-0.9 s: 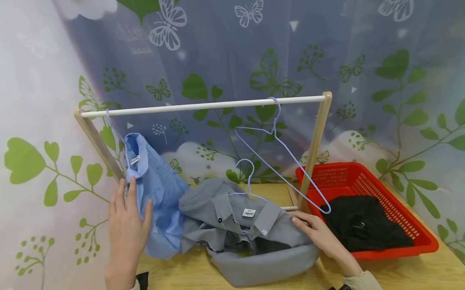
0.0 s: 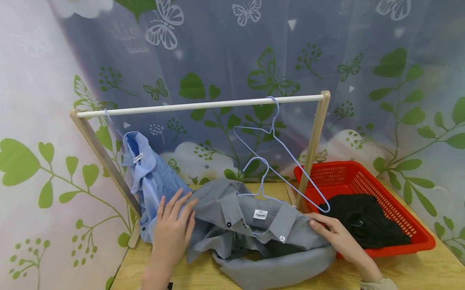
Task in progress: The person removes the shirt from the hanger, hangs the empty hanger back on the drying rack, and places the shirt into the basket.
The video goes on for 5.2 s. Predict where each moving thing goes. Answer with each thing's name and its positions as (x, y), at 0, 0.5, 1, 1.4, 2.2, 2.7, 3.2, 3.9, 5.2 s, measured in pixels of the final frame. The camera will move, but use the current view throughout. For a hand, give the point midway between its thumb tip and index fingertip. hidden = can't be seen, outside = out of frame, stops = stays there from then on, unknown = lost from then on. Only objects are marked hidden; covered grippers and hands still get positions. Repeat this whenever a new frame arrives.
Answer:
gray button-up shirt: (258, 234) (262, 237) (262, 237) (262, 237) (257, 237) (251, 240) stops
light blue wire hanger: (260, 195) (265, 198) (263, 193) (263, 191) (248, 195) (236, 203) (232, 202) (234, 204) (235, 208)
left hand: (199, 202) (205, 212) (202, 218) (202, 216) (214, 213) (223, 210) (216, 208) (217, 210) (214, 211)
right hand: (301, 215) (309, 215) (310, 209) (309, 204) (297, 205) (286, 212) (293, 208) (292, 205) (300, 204)

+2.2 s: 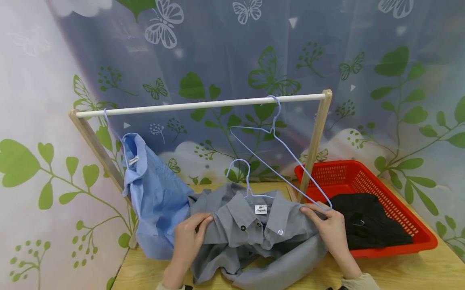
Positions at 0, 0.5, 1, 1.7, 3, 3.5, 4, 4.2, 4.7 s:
gray button-up shirt: (258, 237) (252, 240) (251, 239) (253, 239) (254, 242) (249, 243) (250, 243) (250, 244) (246, 244)
light blue wire hanger: (248, 195) (237, 203) (233, 202) (234, 204) (235, 208) (232, 206) (237, 209) (240, 213) (246, 216)
left hand: (215, 213) (224, 210) (217, 208) (217, 210) (215, 212) (212, 210) (219, 211) (222, 213) (226, 216)
right hand: (298, 204) (287, 212) (295, 208) (293, 205) (301, 204) (290, 215) (287, 217) (279, 221) (274, 221)

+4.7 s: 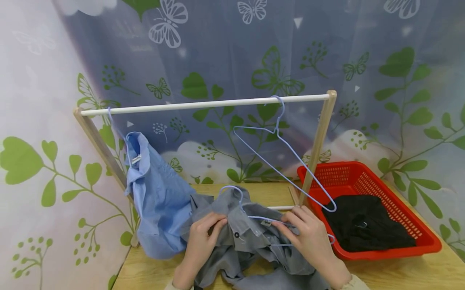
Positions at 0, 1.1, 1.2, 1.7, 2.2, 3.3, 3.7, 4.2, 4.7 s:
light blue wire hanger: (248, 216) (312, 192) (321, 186) (317, 170) (277, 141) (243, 137) (238, 135) stops
left hand: (229, 216) (213, 212) (210, 212) (211, 213) (215, 215) (220, 219) stops
right hand: (277, 222) (352, 208) (360, 205) (354, 191) (312, 165) (272, 156) (274, 161) (288, 175) (282, 204)

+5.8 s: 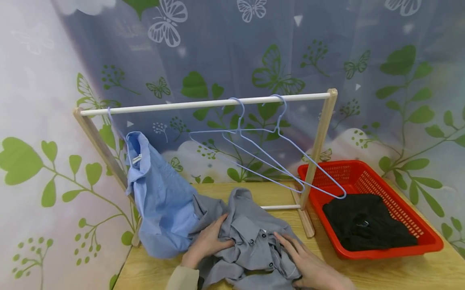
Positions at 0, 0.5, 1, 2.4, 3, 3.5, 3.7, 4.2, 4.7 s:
gray button-up shirt: (249, 243) (257, 245) (246, 245) (254, 244) (254, 245) (255, 247) (257, 247) (273, 237) (315, 222)
left hand: (232, 223) (254, 237) (223, 205) (250, 242) (250, 244) (247, 242) (246, 238) (261, 220) (298, 208)
right hand: (278, 252) (267, 237) (266, 241) (258, 237) (258, 237) (264, 233) (264, 232) (284, 219) (326, 207)

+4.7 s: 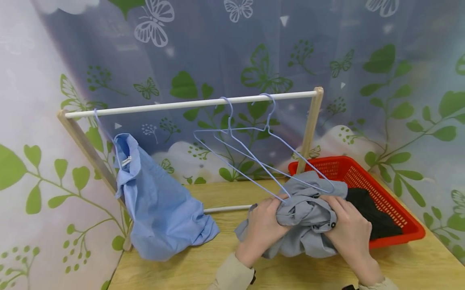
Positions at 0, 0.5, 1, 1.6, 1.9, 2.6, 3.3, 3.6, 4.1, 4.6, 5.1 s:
gray button-up shirt: (305, 217) (350, 203) (344, 184) (332, 193) (330, 190) (337, 186) (337, 190) stops
light blue button-up shirt: (158, 205) (158, 205) (158, 205) (158, 205) (158, 205) (158, 205) (158, 205) (158, 205) (158, 205) (158, 205) (142, 196)
left hand: (289, 204) (326, 198) (328, 200) (325, 210) (324, 210) (319, 209) (272, 209) (246, 207) (185, 190) (126, 185) (130, 186)
right hand: (316, 203) (359, 187) (350, 165) (322, 184) (323, 185) (323, 196) (289, 214) (268, 215) (209, 206) (144, 195) (144, 184)

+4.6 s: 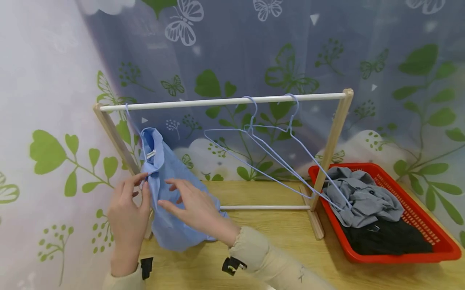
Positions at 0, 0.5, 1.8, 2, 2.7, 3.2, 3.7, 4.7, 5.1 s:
light blue button-up shirt: (174, 187) (168, 189) (186, 190) (190, 194) (206, 203) (222, 212) (238, 222) (259, 230) (256, 235)
light blue wire hanger: (136, 127) (138, 127) (167, 128) (172, 136) (195, 159) (218, 162) (240, 172) (262, 182) (250, 189)
left hand: (151, 177) (155, 178) (148, 161) (143, 154) (161, 175) (173, 182) (195, 192) (198, 211) (208, 217)
right hand: (167, 188) (167, 178) (216, 167) (224, 174) (249, 187) (269, 188) (291, 197) (311, 204) (300, 210)

